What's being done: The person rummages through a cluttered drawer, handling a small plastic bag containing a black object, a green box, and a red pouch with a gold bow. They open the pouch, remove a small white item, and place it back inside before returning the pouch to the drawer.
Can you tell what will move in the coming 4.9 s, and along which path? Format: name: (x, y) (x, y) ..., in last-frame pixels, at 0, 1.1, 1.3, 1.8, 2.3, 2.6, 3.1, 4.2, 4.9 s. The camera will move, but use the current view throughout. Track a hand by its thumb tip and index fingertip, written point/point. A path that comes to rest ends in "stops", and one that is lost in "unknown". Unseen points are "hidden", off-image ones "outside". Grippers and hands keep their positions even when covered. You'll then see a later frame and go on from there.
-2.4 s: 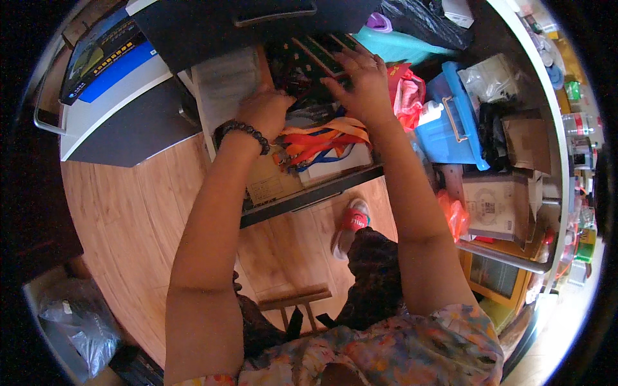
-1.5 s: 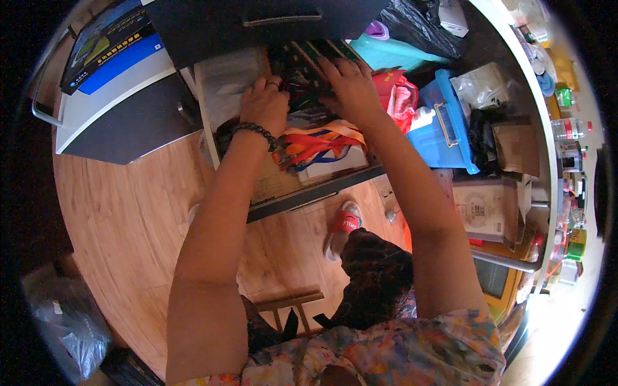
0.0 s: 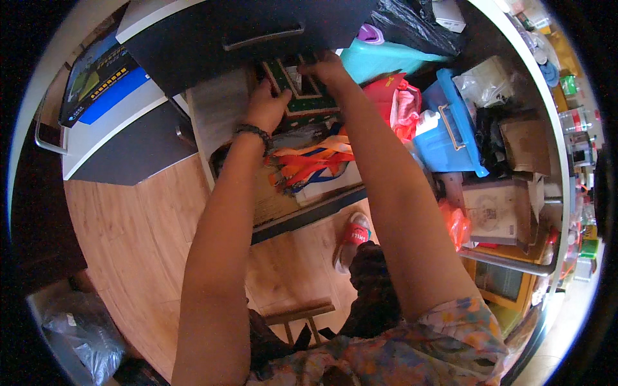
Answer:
green patterned tissue box: (301, 87) (292, 90) (296, 89) (307, 83) (298, 88) (294, 88) (298, 79) (317, 76) (315, 76)
left hand: (281, 93)/(270, 79) (266, 93)/(253, 78) (277, 92)/(265, 84) (278, 93)/(282, 90) (261, 87)/(266, 91) (267, 85)/(270, 87) (309, 102)/(309, 96) (283, 125)/(285, 121) (275, 113)/(279, 107)
right hand: (294, 72)/(300, 55) (315, 73)/(310, 69) (325, 81)/(320, 83) (345, 59)/(339, 62) (343, 76)/(337, 74) (332, 71)/(325, 71) (303, 132)/(305, 112) (328, 123)/(310, 99) (330, 121)/(309, 93)

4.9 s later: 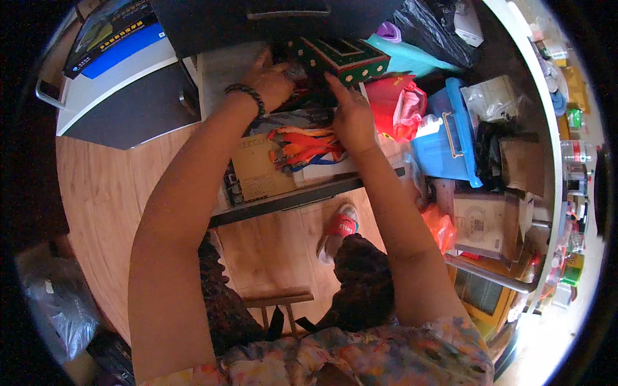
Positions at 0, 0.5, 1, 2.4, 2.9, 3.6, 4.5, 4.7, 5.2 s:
bunch of beaded bracelets: (295, 72) hidden hidden hidden (298, 80) (285, 71) (290, 84) stops
left hand: (290, 89)/(295, 84) (302, 90)/(308, 87) (321, 80)/(319, 66) (303, 88)/(314, 84) (295, 87)/(305, 70) (290, 81)/(291, 57) (290, 61)/(291, 62) (290, 54)/(291, 62) (284, 46)/(276, 54)

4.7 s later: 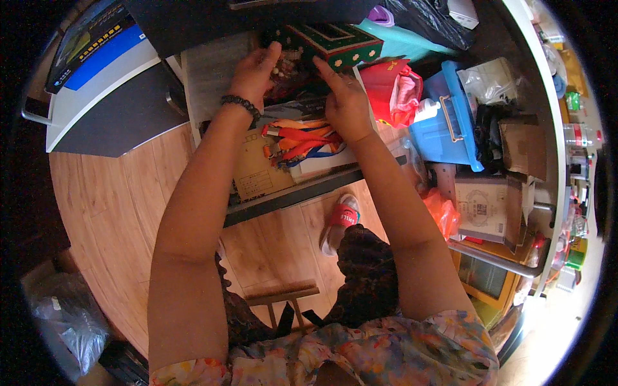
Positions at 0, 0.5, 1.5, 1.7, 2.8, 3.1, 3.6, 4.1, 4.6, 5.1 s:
green patterned tissue box: (332, 45) (332, 46) (323, 44) (322, 38) (296, 43) stops
small yellow ornament: (291, 58) (289, 54) (286, 56) (295, 57) (352, 32) (360, 35) hidden hidden hidden hidden
small clear plastic bag with a black object: hidden hidden hidden hidden hidden hidden hidden hidden (331, 83) (328, 56)
left hand: (277, 44)/(280, 52) (270, 36)/(263, 45) (274, 32)/(274, 53) (277, 34)/(281, 53) (278, 43)/(290, 55) (277, 43)/(291, 56) (274, 42)/(287, 50) (271, 42)/(285, 44) (294, 65)/(293, 48) (292, 67)/(292, 48)
right hand: (334, 93)/(319, 59) (334, 94)/(318, 59) (330, 93)/(316, 64) (315, 70)/(315, 46) (366, 41)/(357, 29) (382, 41)/(362, 26) (303, 93)/(305, 81) (323, 90)/(323, 79) (326, 82)/(323, 78) (346, 57)/(332, 61)

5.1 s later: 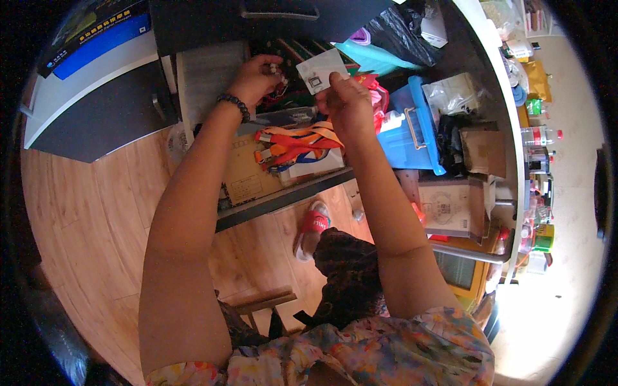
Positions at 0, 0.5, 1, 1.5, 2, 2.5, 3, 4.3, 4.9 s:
green patterned tissue box: (311, 55) (311, 55) (311, 55) (311, 55) (311, 55) (311, 55) (311, 55) (297, 64) (294, 67)
bunch of beaded bracelets: (275, 78) (277, 78) (275, 78) (270, 73) (265, 69) (258, 64) (281, 76) hidden hidden
left hand: (280, 78)/(281, 61) (282, 78)/(282, 60) (274, 78)/(278, 60) (280, 85)/(275, 62) (264, 73)/(262, 55) (262, 64)/(257, 52) (285, 78)/(292, 71) (278, 105)/(279, 96) (278, 75)/(280, 80)
right hand: (338, 74)/(324, 76) (346, 70)/(330, 70) (328, 79)/(321, 75) (324, 84)/(321, 78) (323, 86)/(321, 76) (278, 94)/(286, 76) (295, 103)/(292, 95) (299, 86)/(307, 57) (301, 91)/(298, 55)

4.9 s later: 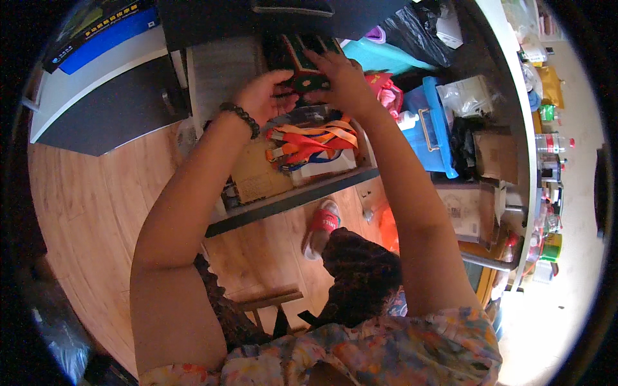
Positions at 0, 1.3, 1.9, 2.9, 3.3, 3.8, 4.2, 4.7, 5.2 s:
left hand: (290, 71)/(292, 76) (303, 77)/(286, 55) (291, 96)/(295, 74) (292, 96)/(297, 77) (294, 95)/(299, 78) (297, 100)/(302, 78) stops
right hand: (313, 87)/(310, 51) (331, 95)/(330, 67) (328, 100)/(321, 73) (275, 36)/(287, 36) (280, 34)/(293, 44) (297, 42)/(294, 53) (329, 56)/(323, 52) (311, 57)/(310, 50) (365, 48)/(355, 39)

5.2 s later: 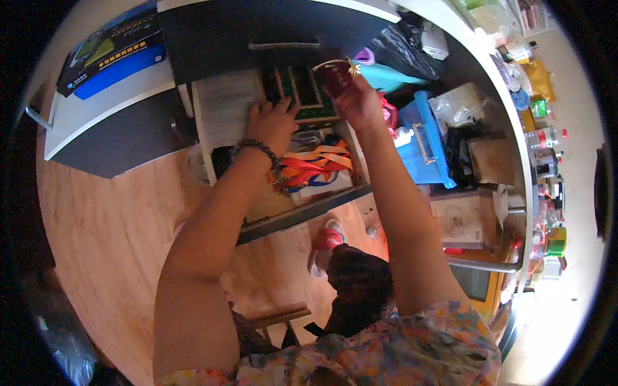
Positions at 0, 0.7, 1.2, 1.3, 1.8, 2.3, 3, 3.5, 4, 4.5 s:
dark red pouch with gold bow: (336, 76) (423, 296) (419, 330) (419, 328) (419, 328) (414, 325) (408, 321) (412, 320) (415, 322) (418, 330)
left hand: (294, 126)/(296, 106) (427, 290)/(422, 283) (424, 326)/(421, 321) (422, 324)/(420, 321) (418, 328)/(417, 329) (409, 330)/(414, 329) (405, 320)/(414, 318) (411, 320)/(414, 314) (420, 324)/(416, 321) (423, 339)/(426, 338)
right hand: (352, 72)/(343, 64) (434, 292)/(433, 286) (427, 325)/(433, 320) (427, 327)/(428, 320) (420, 329)/(425, 324) (409, 325)/(416, 316) (407, 322)/(418, 314) (409, 327)/(421, 309) (400, 326)/(414, 308) (401, 325)/(411, 313)

